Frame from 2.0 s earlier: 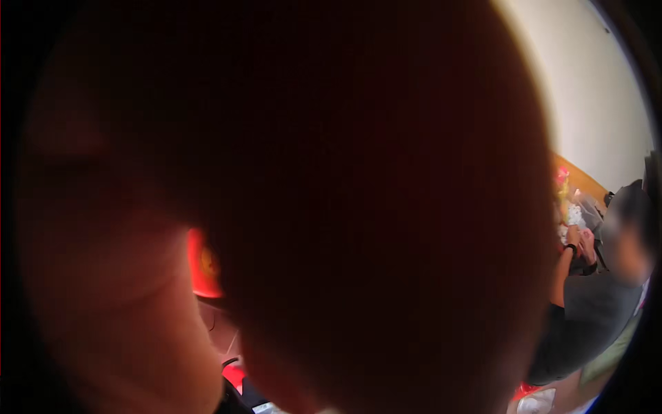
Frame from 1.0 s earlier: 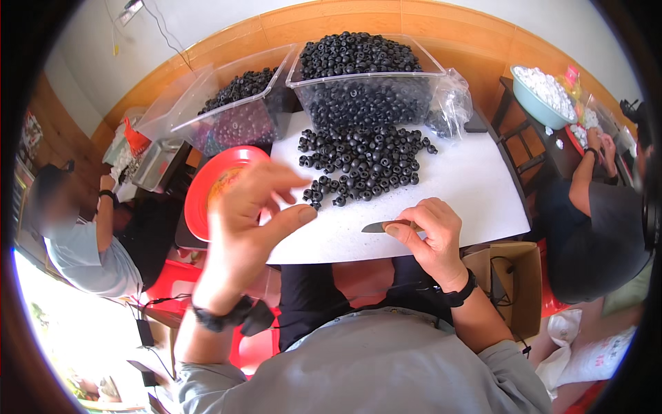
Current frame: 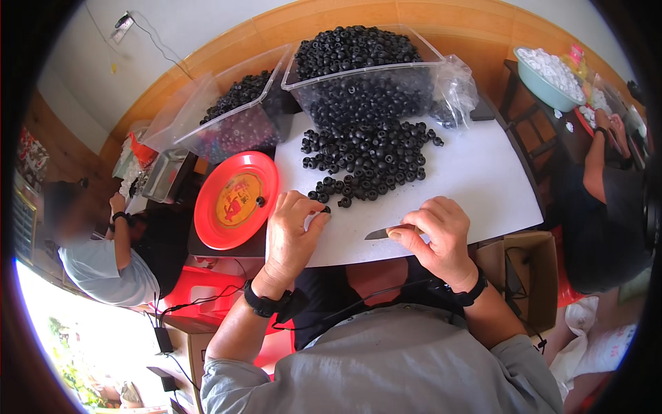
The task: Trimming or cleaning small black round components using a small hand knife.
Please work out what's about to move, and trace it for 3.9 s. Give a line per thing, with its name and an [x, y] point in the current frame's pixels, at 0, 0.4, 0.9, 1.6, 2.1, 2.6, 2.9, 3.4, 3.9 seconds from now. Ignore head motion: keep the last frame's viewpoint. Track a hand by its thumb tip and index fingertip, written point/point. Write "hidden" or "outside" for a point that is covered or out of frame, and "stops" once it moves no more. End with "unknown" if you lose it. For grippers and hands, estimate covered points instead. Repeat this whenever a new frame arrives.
small hand knife: [388, 233] [387, 236] [384, 220] [381, 209] [381, 207] [382, 221] [380, 209] [373, 222] [389, 219]
small black round component: [325, 210] [322, 209] [339, 219] [358, 213] [360, 213] [361, 213] [357, 215] [353, 218] [251, 191]
left hand: [322, 217]/[318, 211] [323, 214]/[320, 205] [332, 219]/[341, 208] [352, 215]/[361, 199] [354, 216]/[362, 196] [357, 216]/[365, 198] [354, 218]/[363, 201] [353, 224]/[363, 207] [255, 196]/[256, 181]
right hand: [391, 233]/[411, 229] [391, 236]/[410, 230] [389, 218]/[403, 221] [388, 205]/[403, 209] [387, 204]/[401, 208] [388, 214]/[403, 217] [387, 205]/[401, 210] [381, 215]/[396, 219] [396, 215]/[412, 218]

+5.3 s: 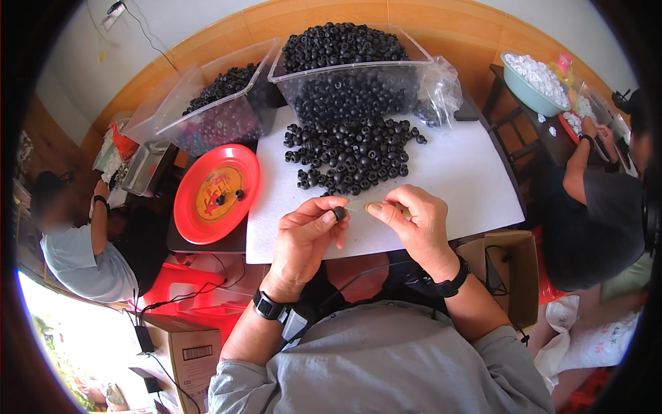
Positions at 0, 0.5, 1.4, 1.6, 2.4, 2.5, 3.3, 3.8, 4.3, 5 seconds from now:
small hand knife: [366, 208] [365, 206] [365, 208] [369, 217] [371, 216] [373, 213] [373, 219] [368, 202] stops
small black round component: [338, 213] [342, 214] [340, 215] [342, 217] [305, 201] [251, 189] [233, 200] stops
small black round component: hidden hidden hidden hidden hidden hidden [332, 196] [339, 210] stops
left hand: [330, 211]/[342, 199] [335, 212]/[347, 196] [336, 211]/[347, 199] [338, 211]/[349, 199] [297, 199]/[304, 182] [260, 188]/[263, 171] [331, 203]/[328, 190] [333, 211]/[339, 200] [331, 209]/[342, 195] [339, 211]/[349, 194]
right hand: [372, 205]/[391, 210] [369, 206]/[390, 208] [369, 208]/[389, 212] [372, 213]/[393, 215] [374, 214]/[393, 215] [378, 212]/[397, 213] [379, 217]/[397, 217] [380, 200]/[379, 196] [375, 202]/[387, 205] [374, 198]/[387, 202]

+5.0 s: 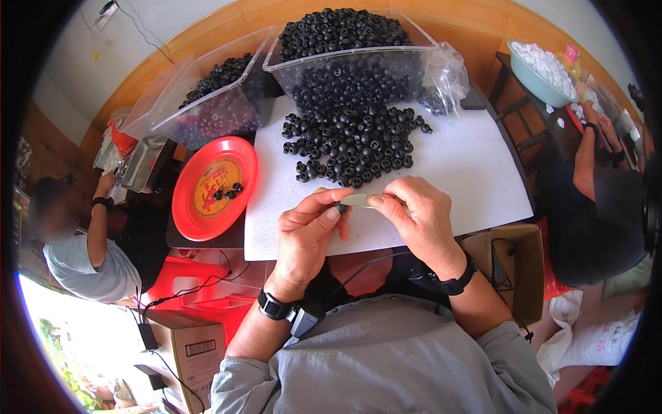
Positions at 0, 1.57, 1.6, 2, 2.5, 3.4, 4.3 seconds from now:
small hand knife: [366, 201] [368, 217] [368, 216] [361, 223] [346, 237] [336, 196] [331, 187]
small black round component: [340, 207] [219, 182] [218, 182] [226, 188] [237, 196] stops
small black round component: hidden hidden hidden hidden [313, 191] [328, 206] [331, 205]
left hand: [335, 211]/[345, 193] [223, 184]/[225, 168] [220, 183]/[222, 168] [280, 188]/[279, 175] [291, 208]/[289, 196] [300, 207]/[310, 188] [305, 196]/[315, 179]
right hand: [373, 198]/[389, 202] [376, 214]/[394, 212] [375, 214]/[394, 211] [368, 220]/[386, 219] [354, 231]/[369, 234] [343, 192]/[356, 196] [336, 183]/[350, 185]

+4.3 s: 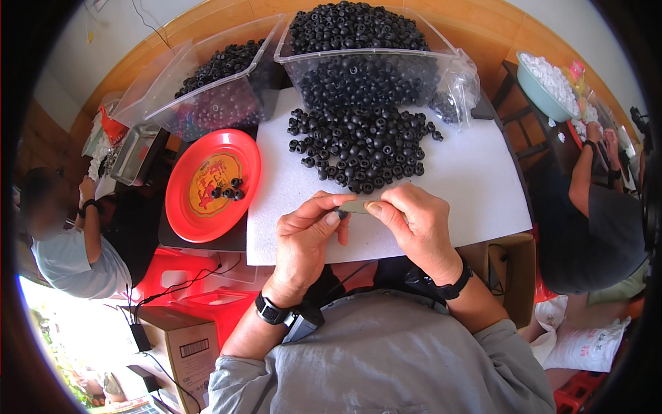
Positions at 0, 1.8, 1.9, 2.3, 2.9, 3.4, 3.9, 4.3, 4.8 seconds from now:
small hand knife: [364, 207] [353, 246] [352, 246] [367, 244] [407, 239] [405, 245] [399, 247] [388, 229] [382, 227]
small black round component: [340, 212] [294, 212] [277, 206] [208, 178] stops
small black round component: hidden hidden hidden hidden [351, 203] [347, 206] [350, 219] [357, 239] [351, 235]
left hand: [336, 216]/[348, 198] [266, 239]/[270, 219] [250, 233]/[254, 214] [266, 210]/[263, 192] [343, 217]/[350, 205] [342, 208]/[343, 200] [347, 224]/[350, 212] [349, 238]/[360, 222] [342, 236]/[357, 216]
right hand: [371, 203]/[384, 206] [358, 241]/[373, 243] [357, 241]/[372, 243] [371, 239]/[388, 240] [412, 236]/[431, 233] [411, 240]/[430, 239] [406, 242]/[423, 242] [397, 227]/[404, 230] [391, 224]/[399, 226]

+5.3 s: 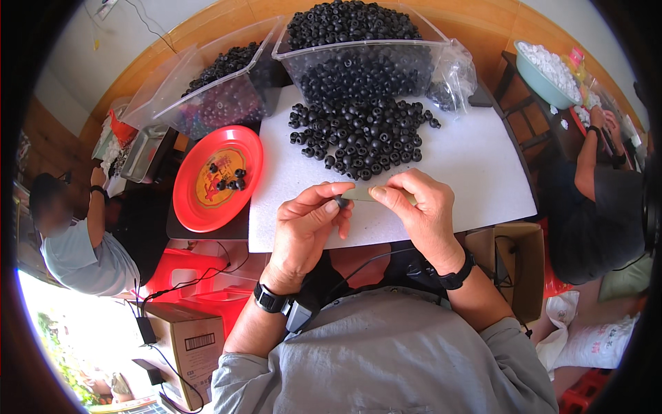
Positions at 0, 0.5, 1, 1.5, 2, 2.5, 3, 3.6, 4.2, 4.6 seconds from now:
small hand knife: [367, 194] [365, 196] [370, 197] [366, 197] [372, 207] [385, 207] [460, 180] [497, 174] [410, 198] [397, 207]
small black round component: [340, 201] [339, 203] [335, 202] [337, 204] [329, 202] hidden hidden hidden [226, 177] [226, 177]
pile of black round components: [361, 137] [361, 137] [361, 137] [361, 137] [361, 137] [361, 137] [373, 124] [405, 119] [372, 141] [372, 141]
left hand: [334, 202]/[346, 185] [332, 203]/[343, 185] [330, 202]/[343, 185] [330, 204]/[342, 188] [319, 204]/[329, 187] [274, 181]/[266, 146] [369, 102]/[341, 85] [441, 150]/[419, 112] [317, 215]/[299, 177] [308, 213]/[301, 192]
right hand: [376, 190]/[388, 193] [372, 192]/[387, 195] [378, 193]/[390, 195] [375, 192]/[388, 194] [379, 200]/[392, 201] [395, 202]/[409, 203] [469, 184]/[471, 182] [500, 176]/[504, 173] [417, 201]/[424, 193] [405, 208]/[411, 202]

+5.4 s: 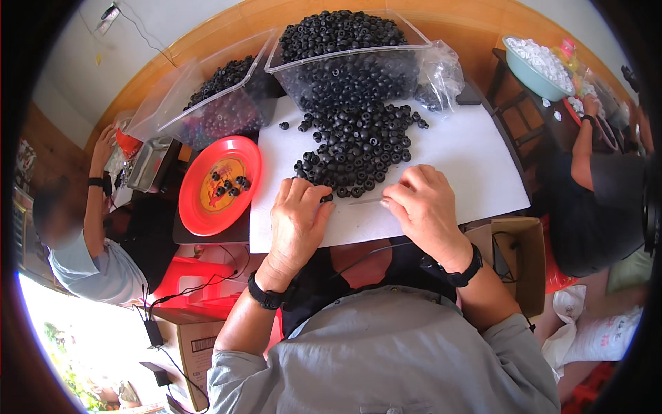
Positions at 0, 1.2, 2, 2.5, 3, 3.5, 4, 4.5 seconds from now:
small hand knife: [378, 200] [375, 188] [362, 183] [363, 186] [365, 190] [367, 190] [367, 189] hidden
left hand: [327, 205]/[325, 192] [319, 200]/[332, 188] [334, 193]/[346, 174] [335, 193]/[347, 178] [332, 190]/[342, 178] [325, 191]/[336, 183] [329, 191]/[339, 179] [332, 193]/[343, 180]
right hand: [386, 200]/[392, 197] [384, 189]/[393, 190] [369, 179]/[390, 187] [370, 184]/[390, 188] [372, 189]/[389, 191] [375, 186]/[389, 189] [376, 185]/[390, 187] unknown

